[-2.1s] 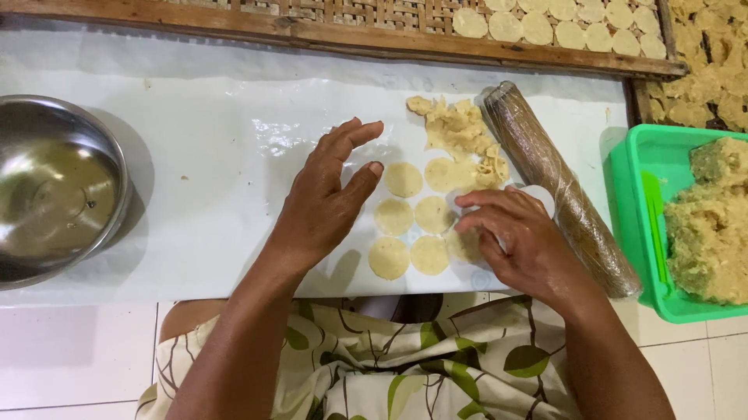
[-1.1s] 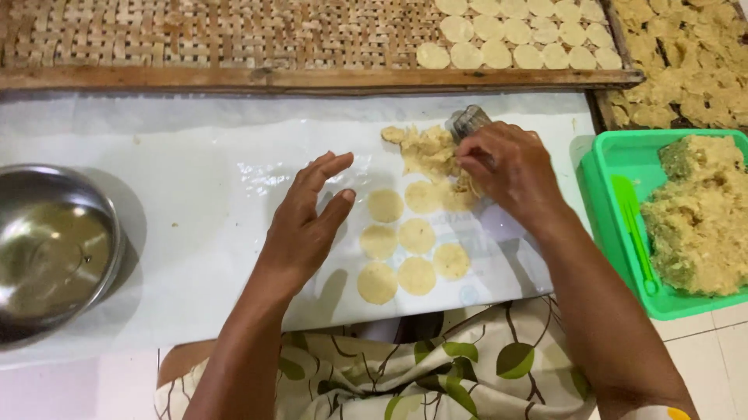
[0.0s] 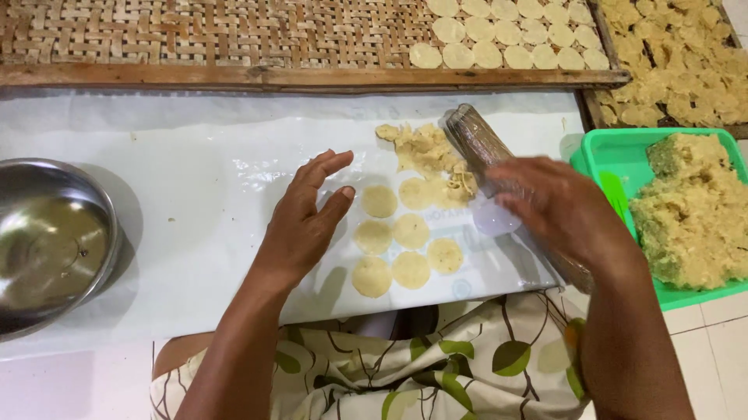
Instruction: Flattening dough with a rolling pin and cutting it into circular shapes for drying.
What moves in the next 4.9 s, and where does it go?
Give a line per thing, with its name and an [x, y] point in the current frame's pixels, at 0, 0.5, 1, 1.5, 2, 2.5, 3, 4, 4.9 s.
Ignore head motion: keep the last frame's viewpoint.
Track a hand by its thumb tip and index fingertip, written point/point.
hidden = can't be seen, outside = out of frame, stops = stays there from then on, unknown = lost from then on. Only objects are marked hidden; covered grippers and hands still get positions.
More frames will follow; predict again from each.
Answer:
small white plastic cutter cup: [494, 215] [463, 213] [406, 199] [403, 198] [409, 202] [478, 229] [484, 226] [498, 217] [498, 217]
ragged dough trimming: [445, 194] [445, 194] [445, 194] [445, 194] [445, 194] [445, 194] [442, 172] [457, 169] hidden
right hand: [502, 199]/[491, 173] [470, 230]/[456, 190] [421, 211]/[396, 179] [417, 210]/[396, 177] [419, 210]/[399, 176] [470, 227]/[466, 200] [450, 188]/[455, 176] [465, 152]/[458, 144] [415, 196]/[406, 179]

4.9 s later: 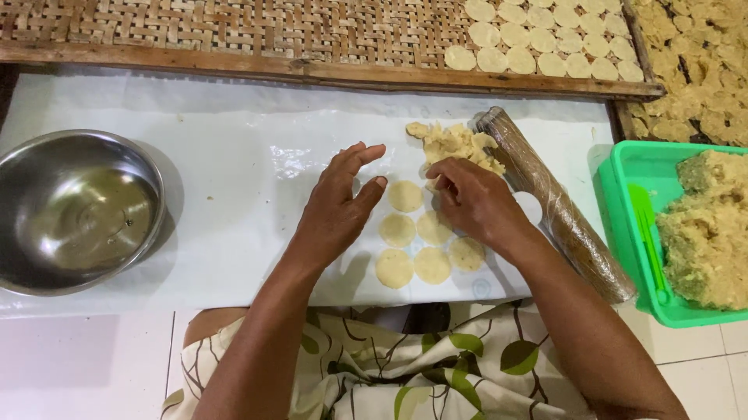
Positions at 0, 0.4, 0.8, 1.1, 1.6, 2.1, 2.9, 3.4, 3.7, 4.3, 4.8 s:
round dough disc: [435, 187] [440, 187] [441, 185] [426, 194] [425, 183] [432, 186] [453, 39] [468, 47] stops
left hand: [382, 181]/[380, 148] [383, 179]/[381, 149] [386, 176]/[389, 147] [388, 171]/[410, 165] [380, 166]/[405, 157] [389, 173]/[408, 161] [370, 155]/[384, 137] stops
right hand: [442, 192]/[434, 175] [458, 190]/[441, 171] [464, 185]/[451, 160] [458, 190]/[447, 168] [458, 189]/[442, 164] [453, 180]/[447, 154] [469, 33]/[464, 19] [488, 41]/[483, 29] [493, 46]/[483, 35] [486, 41]/[481, 27] [502, 55]/[483, 40]

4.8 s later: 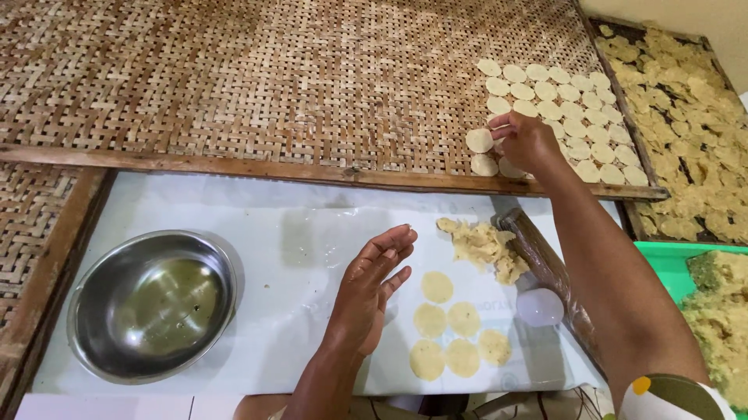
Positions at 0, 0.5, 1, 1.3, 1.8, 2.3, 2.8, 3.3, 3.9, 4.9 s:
round dough disc: [437, 287] [437, 287] [437, 287] [421, 311] [430, 303] [439, 301] [464, 244] [452, 112] [474, 119] [474, 120]
left hand: [391, 249]/[405, 231] [387, 249]/[399, 230] [360, 247]/[372, 220] [361, 249]/[372, 221] [364, 249]/[374, 222] [364, 251]/[377, 223] [363, 251]/[377, 223] [363, 246]/[377, 225] [365, 249]/[380, 228] [368, 250]/[383, 229]
right hand: [509, 144]/[491, 131] [500, 176]/[495, 137] [445, 271]/[448, 261] [422, 299]/[436, 289] [433, 295]/[435, 277] [452, 279]/[446, 270] [481, 229]/[477, 218] [468, 100]/[468, 96] [490, 112]/[489, 108] [498, 120]/[489, 110]

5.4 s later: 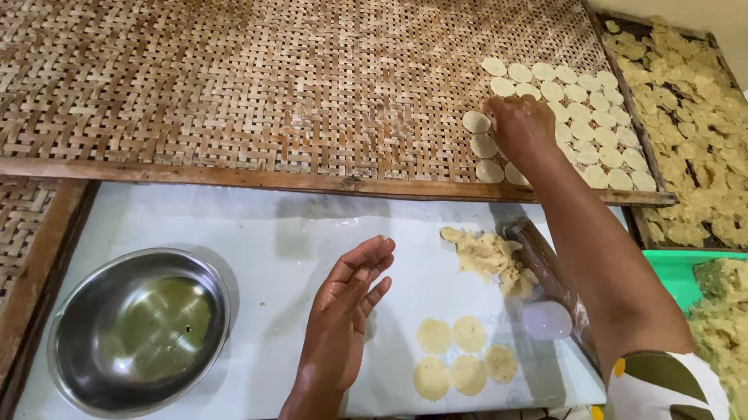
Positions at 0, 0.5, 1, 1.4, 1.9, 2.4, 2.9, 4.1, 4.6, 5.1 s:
round dough disc: [434, 336] [434, 336] [434, 336] [423, 339] [433, 335] [435, 336] hidden [422, 350] [425, 329] [419, 317]
left hand: [364, 268]/[380, 243] [350, 264]/[364, 234] [350, 266]/[363, 234] [352, 266]/[363, 235] [353, 269]/[365, 235] [354, 268]/[366, 236] [356, 266]/[368, 234] [357, 270]/[369, 236] [367, 271]/[380, 243] [383, 282]/[406, 263]
right hand: [499, 125]/[489, 111] [481, 250]/[478, 237] [455, 352]/[461, 343] [412, 357]/[423, 341] [444, 335]/[440, 311] [447, 324]/[440, 311] [408, 358]/[396, 337] [443, 357]/[435, 347] [443, 314]/[426, 300] [442, 293]/[429, 279]

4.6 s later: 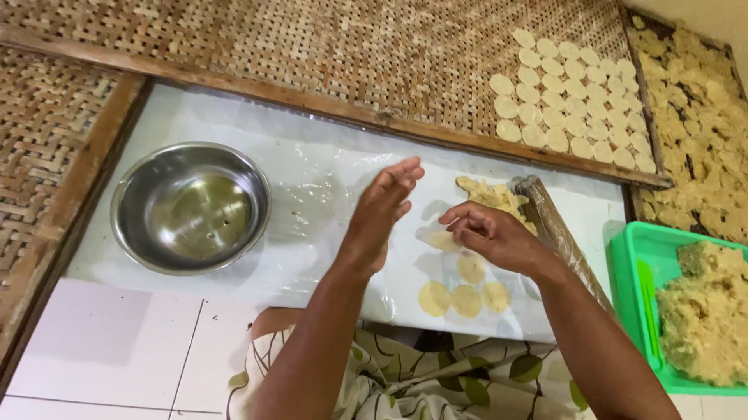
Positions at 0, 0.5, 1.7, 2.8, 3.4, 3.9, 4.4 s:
round dough disc: [442, 240] [442, 217] [438, 199] [502, 67] [501, 71] [505, 65] [505, 65]
left hand: [403, 178]/[413, 162] [415, 189]/[432, 186] [407, 187]/[422, 176] [412, 200]/[416, 178] [411, 201]/[416, 180] [410, 201]/[417, 180] [402, 177]/[407, 158]
right hand: [456, 237]/[443, 225] [460, 212]/[450, 202] [464, 198]/[457, 178] [520, 63]/[519, 54] [521, 79]/[515, 61] [527, 74]/[508, 60] [510, 176]/[509, 167]

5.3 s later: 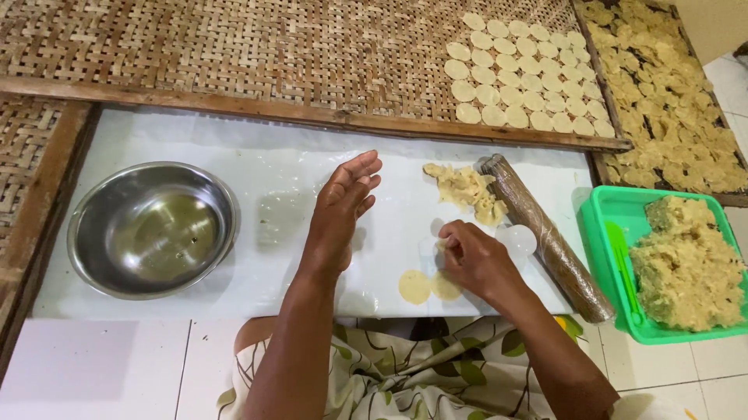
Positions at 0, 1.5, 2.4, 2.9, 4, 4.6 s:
round dough disc: [444, 247] [464, 34] [460, 33] [462, 30] [466, 19] hidden
left hand: [366, 179]/[373, 156] [366, 198]/[371, 180] [361, 203]/[369, 193] [362, 204]/[371, 193] [372, 180]/[379, 165] [365, 170]/[373, 150]
right hand: [441, 259]/[445, 239] [475, 19]/[471, 13] [476, 27]/[475, 19] [479, 28]/[475, 17] [492, 29]/[479, 8] [488, 249]/[490, 244]

